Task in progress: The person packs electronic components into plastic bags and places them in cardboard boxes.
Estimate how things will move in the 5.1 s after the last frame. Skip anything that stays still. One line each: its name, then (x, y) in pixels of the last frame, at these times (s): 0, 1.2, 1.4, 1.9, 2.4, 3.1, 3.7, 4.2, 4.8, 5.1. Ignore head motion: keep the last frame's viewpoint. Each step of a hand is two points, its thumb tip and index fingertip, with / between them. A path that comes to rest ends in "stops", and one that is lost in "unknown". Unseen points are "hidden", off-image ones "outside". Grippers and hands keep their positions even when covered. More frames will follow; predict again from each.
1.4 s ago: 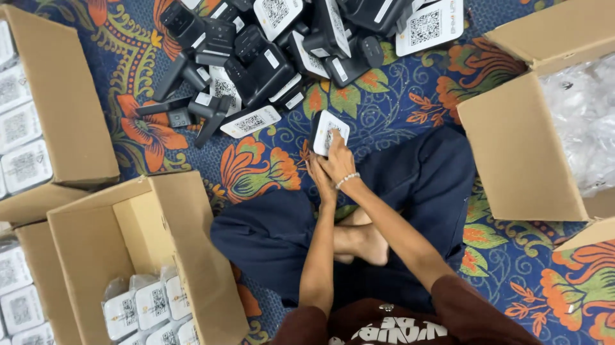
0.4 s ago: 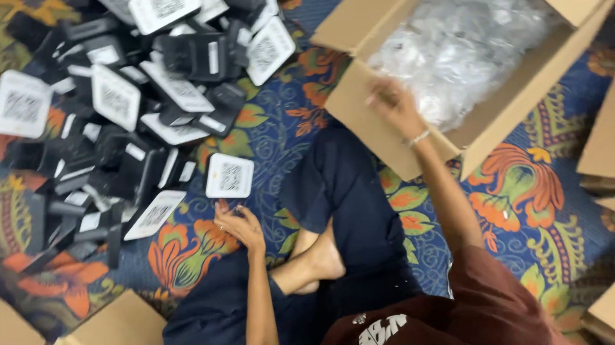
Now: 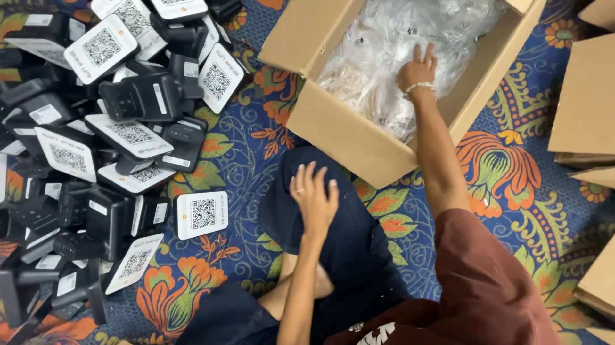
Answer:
clear plastic bag: hidden (268, 201) (272, 211) (286, 249) (251, 251) (298, 205) (310, 212) (316, 251) (307, 236) (305, 226)
left hand: (329, 183)/(319, 170) (232, 225)/(243, 220) (218, 244)/(235, 239) (203, 266)/(215, 252) (189, 237)/(196, 235) (229, 231)/(231, 224) (237, 220)/(248, 218) (276, 218)/(276, 213) (277, 237)/(268, 234) (267, 235)/(263, 232)
right hand: (407, 75)/(403, 71) (272, 186)/(260, 171) (276, 184)/(264, 171) (304, 196)/(260, 180) (289, 274)/(253, 238) (333, 148)/(330, 143) (363, 162)/(353, 157) (277, 219)/(271, 210) (290, 168)/(291, 168) (282, 159)/(284, 159)

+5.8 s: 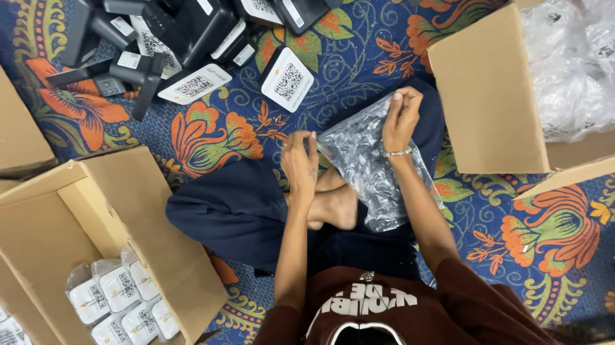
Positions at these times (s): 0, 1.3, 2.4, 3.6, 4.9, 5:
clear plastic bag: (373, 163) (364, 140) (367, 145) (375, 128) (372, 133) (369, 134)
left hand: (316, 133)/(312, 134) (304, 105)/(304, 108) (299, 110)/(300, 109) (327, 116)/(320, 98) (296, 156)/(301, 155) (294, 154)/(300, 153)
right hand: (398, 94)/(397, 94) (433, 146)/(435, 132) (432, 135)/(437, 123) (437, 97)/(438, 105) (432, 170)/(428, 162) (428, 176)/(428, 169)

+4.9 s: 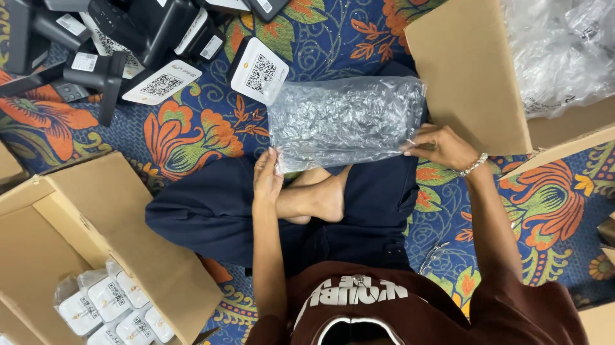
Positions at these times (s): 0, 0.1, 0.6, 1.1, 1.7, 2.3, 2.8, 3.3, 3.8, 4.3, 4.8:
clear plastic bag: (346, 122) (343, 123) (347, 132) (339, 130) (343, 127) (346, 93) (354, 115) (323, 104) (246, 118) (195, 115) (200, 128)
left hand: (271, 151)/(277, 150) (270, 150)/(275, 148) (280, 155)/(283, 153) (292, 161)/(292, 158) (286, 146)/(285, 143) (253, 131)/(265, 131) (294, 102)/(293, 107) (246, 111)/(251, 113) (156, 139)/(162, 138) (110, 144)/(118, 144) (96, 162)/(97, 158)
right hand: (407, 156)/(403, 148) (404, 163)/(403, 155) (405, 164)/(403, 149) (380, 131)/(384, 121) (387, 105)/(389, 108) (392, 98)/(389, 101) (396, 111)/(394, 111) (385, 84)/(385, 89) (310, 29)/(305, 39) (245, 27)/(243, 36) (219, 29)/(227, 34)

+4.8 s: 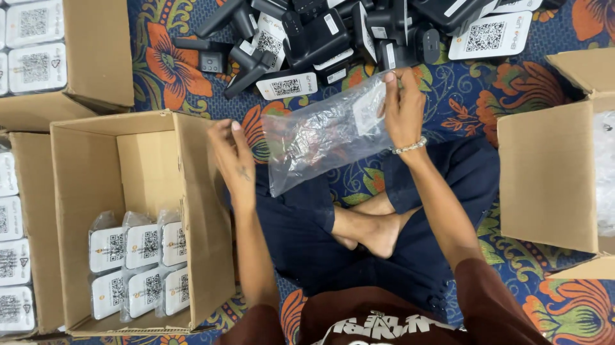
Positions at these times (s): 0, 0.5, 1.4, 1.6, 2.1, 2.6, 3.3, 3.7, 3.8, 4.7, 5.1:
clear plastic bag: (327, 134) (316, 125) (316, 107) (316, 110) (288, 101) (299, 108) (303, 107) (303, 89) (308, 104) (319, 130) (302, 116)
left hand: (239, 126)/(236, 125) (304, 159)/(290, 133) (246, 136)/(234, 98) (299, 155)/(288, 137) (373, 138)/(357, 129) (372, 133)/(364, 115) (339, 136)/(331, 141) (353, 166)/(347, 170) (319, 163)/(318, 161) (259, 152)/(262, 152) (224, 136)/(222, 141)
right hand: (389, 74)/(386, 80) (375, 69)/(372, 74) (390, 61)/(384, 67) (394, 60)/(387, 65) (388, 63)/(382, 66) (380, 66)/(374, 70) (359, 74)/(357, 76) (360, 73)/(358, 73) (367, 69)/(364, 69) (376, 78)/(376, 78) (374, 68)/(376, 70)

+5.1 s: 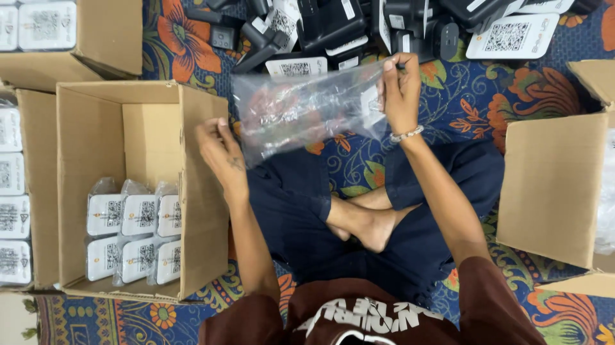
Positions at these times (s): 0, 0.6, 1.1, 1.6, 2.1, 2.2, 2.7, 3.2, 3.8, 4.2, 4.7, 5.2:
black payment device with white QR-code face: (374, 103) (374, 103) (374, 103) (374, 103) (375, 104) (374, 101) (354, 108) (350, 127) (354, 137) (363, 131) (388, 136) (398, 139)
clear plastic bag: (307, 107) (269, 113) (249, 72) (239, 107) (246, 124) (246, 126) (261, 122) (328, 116) (358, 143) (362, 142) (373, 130) (369, 115)
left hand: (225, 121)/(223, 126) (329, 88)/(322, 50) (312, 82)/(305, 74) (300, 92)/(295, 85) (291, 106)/(287, 80) (292, 106)/(289, 82) (312, 107)/(313, 84) (357, 143)/(371, 112) (382, 182)/(396, 154) (384, 181)/(398, 154) (347, 154)/(350, 143) (320, 125)/(318, 116)
right hand: (387, 63)/(388, 66) (331, 74)/(327, 74) (299, 99)/(292, 74) (299, 102)/(291, 92) (368, 110)/(369, 86) (375, 104)/(386, 87) (373, 97)/(355, 101) (374, 139)/(376, 126) (364, 167)/(363, 151) (374, 148)/(371, 140) (399, 145)/(394, 110) (422, 108)/(419, 98)

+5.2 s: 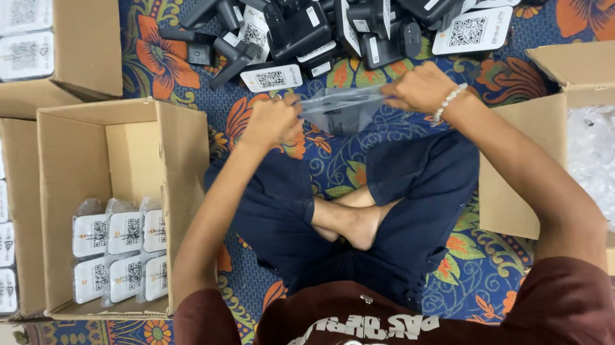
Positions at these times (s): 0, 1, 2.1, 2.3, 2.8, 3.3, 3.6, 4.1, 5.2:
black payment device with white QR-code face: (343, 115) (351, 136) (356, 121) (363, 116) (357, 113) (357, 119) (357, 120) (339, 125) (284, 146)
clear plastic bag: (343, 109) (351, 145) (356, 115) (363, 106) (357, 108) (357, 116) (356, 118) (338, 120) (278, 143)
left hand: (297, 123)/(294, 114) (327, 186)/(328, 183) (320, 128)/(313, 113) (331, 118)/(318, 103) (332, 105)/(328, 105) (328, 125)/(347, 93) (332, 132)/(345, 104) (332, 155)/(331, 129) (289, 152)/(283, 137)
right hand: (392, 99)/(388, 89) (396, 154)/(394, 151) (396, 117)/(401, 99) (394, 104)/(405, 84) (385, 101)/(395, 97) (381, 116)/(365, 96) (375, 119)/(374, 93) (347, 129)/(353, 95) (291, 157)/(290, 137)

